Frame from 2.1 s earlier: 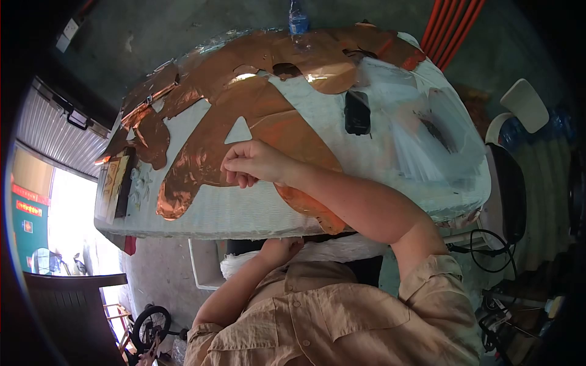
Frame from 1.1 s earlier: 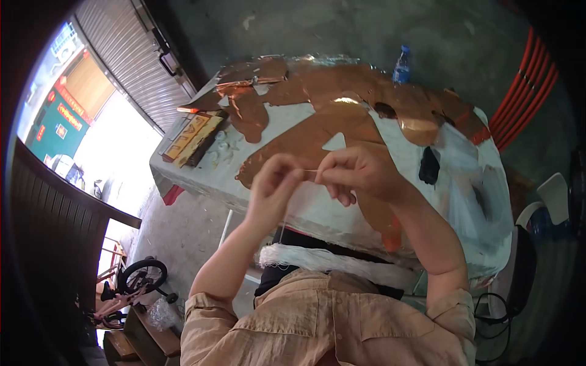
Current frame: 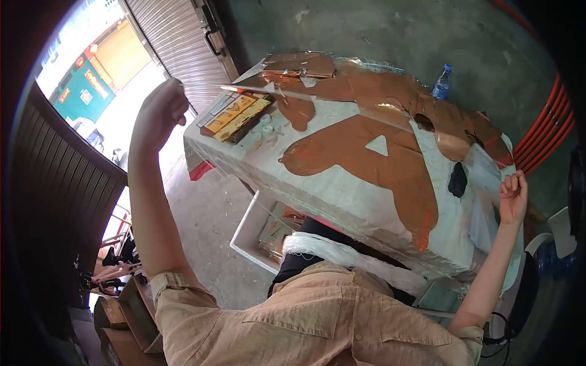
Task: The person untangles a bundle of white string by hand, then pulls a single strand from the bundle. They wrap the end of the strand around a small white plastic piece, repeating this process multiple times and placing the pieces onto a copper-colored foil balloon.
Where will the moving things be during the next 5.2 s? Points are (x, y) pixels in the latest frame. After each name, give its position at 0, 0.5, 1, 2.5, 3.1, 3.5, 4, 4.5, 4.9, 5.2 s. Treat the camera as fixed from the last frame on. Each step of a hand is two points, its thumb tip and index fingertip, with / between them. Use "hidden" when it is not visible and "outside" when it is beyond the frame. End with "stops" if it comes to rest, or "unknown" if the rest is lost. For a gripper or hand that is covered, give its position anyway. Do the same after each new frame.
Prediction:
white string strand: (353, 110) (427, 191) (390, 127) (365, 191) (377, 177) (383, 172) (387, 172) (390, 161) (388, 172) (388, 168)
left hand: (173, 81)/(176, 93) (248, 148)/(249, 140) (288, 108)/(291, 120) (364, 200)/(369, 193) (376, 187)/(372, 188) (381, 184)/(377, 190) (382, 158)/(381, 167) (391, 165)/(389, 174) (382, 149)/(383, 157) (383, 149)/(385, 156)
right hand: (519, 172)/(517, 170) (498, 162)/(493, 163) (497, 179)/(491, 180) (371, 194)/(369, 197) (382, 164)/(374, 169) (390, 160)/(380, 167) (394, 165)/(386, 173) (395, 158)/(387, 164) (397, 163)/(388, 170) (394, 163)/(386, 171)

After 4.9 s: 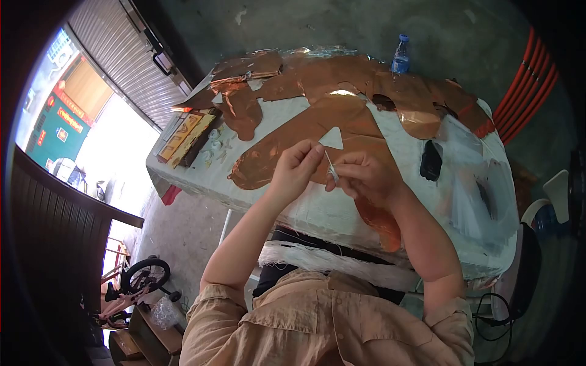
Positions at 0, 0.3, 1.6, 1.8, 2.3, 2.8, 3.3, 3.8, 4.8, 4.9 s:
white string strand: (333, 174) (334, 168) (335, 157) (336, 150) (335, 168) (335, 155) (334, 153) (332, 164) (215, 150) hidden
left hand: (321, 149)/(325, 157) (322, 149)/(328, 156) (329, 167)/(332, 168) (331, 171)/(333, 174) (325, 151)/(330, 157) (322, 160)/(324, 167) (331, 165)/(332, 171) (325, 170)/(322, 167) (212, 144)/(211, 145) (203, 143)/(202, 144)
right hand: (342, 161)/(333, 172) (341, 161)/(334, 171) (344, 153)/(332, 159) (346, 147)/(332, 155) (345, 155)/(333, 166) (344, 148)/(331, 157) (345, 150)/(331, 154) (333, 169)/(329, 170) (342, 155)/(332, 154) (341, 157)/(330, 156)

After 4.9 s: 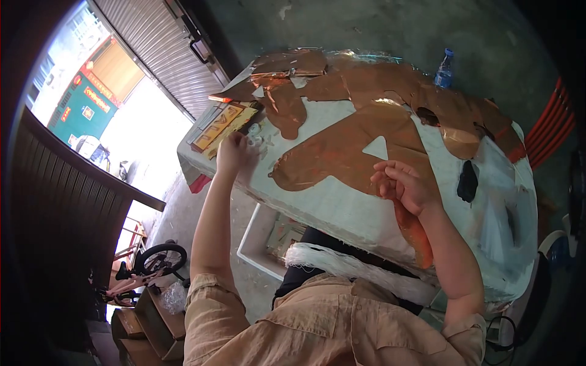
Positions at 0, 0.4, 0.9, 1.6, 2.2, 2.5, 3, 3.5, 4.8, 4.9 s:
white string strand: hidden hidden hidden hidden (268, 127) (373, 166) (379, 174) stops
left hand: (244, 137)/(243, 138) (224, 150)/(224, 143) (229, 146)/(232, 142) (246, 141)/(244, 138) (269, 129)/(272, 129) (370, 165)/(369, 162) (375, 169)/(373, 165) (381, 178)/(381, 172) (375, 176)/(377, 169) (377, 176)/(380, 169)

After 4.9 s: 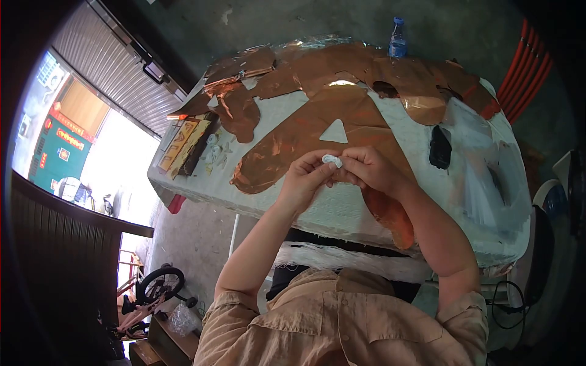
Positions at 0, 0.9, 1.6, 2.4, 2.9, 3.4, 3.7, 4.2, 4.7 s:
white string strand: hidden hidden hidden hidden hidden hidden (264, 242) (262, 215) (257, 144)
left hand: (331, 163)/(334, 154) (326, 163)/(329, 163) (196, 165)/(195, 165) (249, 232)/(252, 230) (275, 255)/(272, 254) (264, 250)/(266, 250) (260, 239)/(259, 237) (263, 194)/(280, 186) (156, 224)/(168, 230)
right hand: (341, 159)/(347, 176) (339, 161)/(341, 170) (334, 169)/(335, 174) (332, 174)/(331, 178) (332, 176)/(331, 180) (331, 175)/(332, 180) (329, 182)/(328, 186) (254, 203)/(253, 215) (506, 39)/(495, 26)

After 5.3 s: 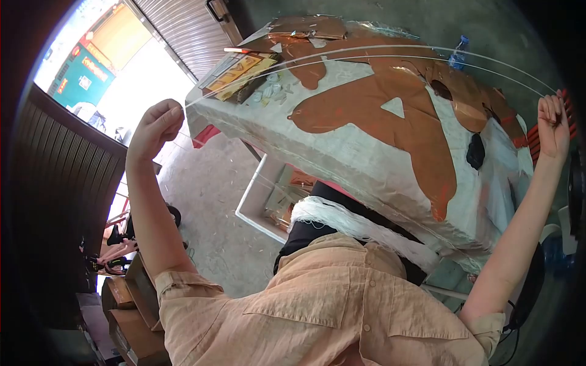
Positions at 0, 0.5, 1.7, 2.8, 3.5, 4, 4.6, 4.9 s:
white string strand: (375, 52) (358, 49) (352, 148) (413, 123) (417, 116) (418, 124) (417, 125) (416, 128)
left hand: (177, 109)/(179, 119) (140, 110)/(141, 117) (256, 135)/(254, 131) (404, 114)/(399, 123) (411, 124)/(407, 134) (414, 113)/(412, 127) (414, 110)/(413, 122) (409, 113)/(409, 126)

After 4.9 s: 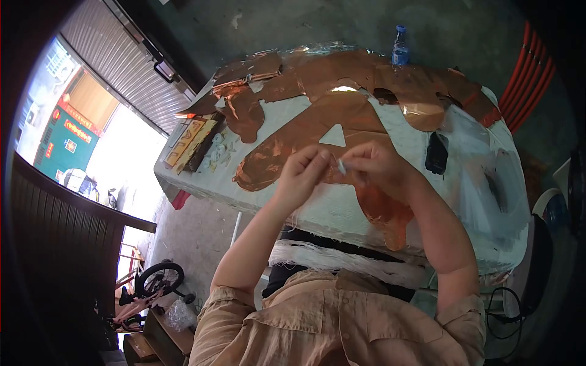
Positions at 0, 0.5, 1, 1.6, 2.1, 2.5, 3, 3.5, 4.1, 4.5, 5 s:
white string strand: (341, 167) (340, 146) (337, 165) (335, 155) (336, 160) (341, 150) (343, 154) (330, 165) hidden hidden hidden
left hand: (327, 155)/(333, 166) (336, 163)/(340, 172) (326, 154)/(329, 165) (331, 165)/(332, 170) (326, 160)/(326, 164) (333, 168)/(338, 162) (336, 158)/(339, 155) (323, 165)/(323, 166) (207, 170)/(207, 165) (229, 216)/(232, 215) (272, 252)/(272, 250)
right hand: (348, 158)/(339, 166) (349, 151)/(337, 156) (346, 159)/(335, 168) (346, 157)/(334, 162) (341, 162)/(336, 167) (348, 147)/(338, 153) (351, 149)/(345, 157) (350, 145)/(333, 154) (345, 150)/(332, 154) (343, 152)/(331, 157) (341, 157)/(329, 160)

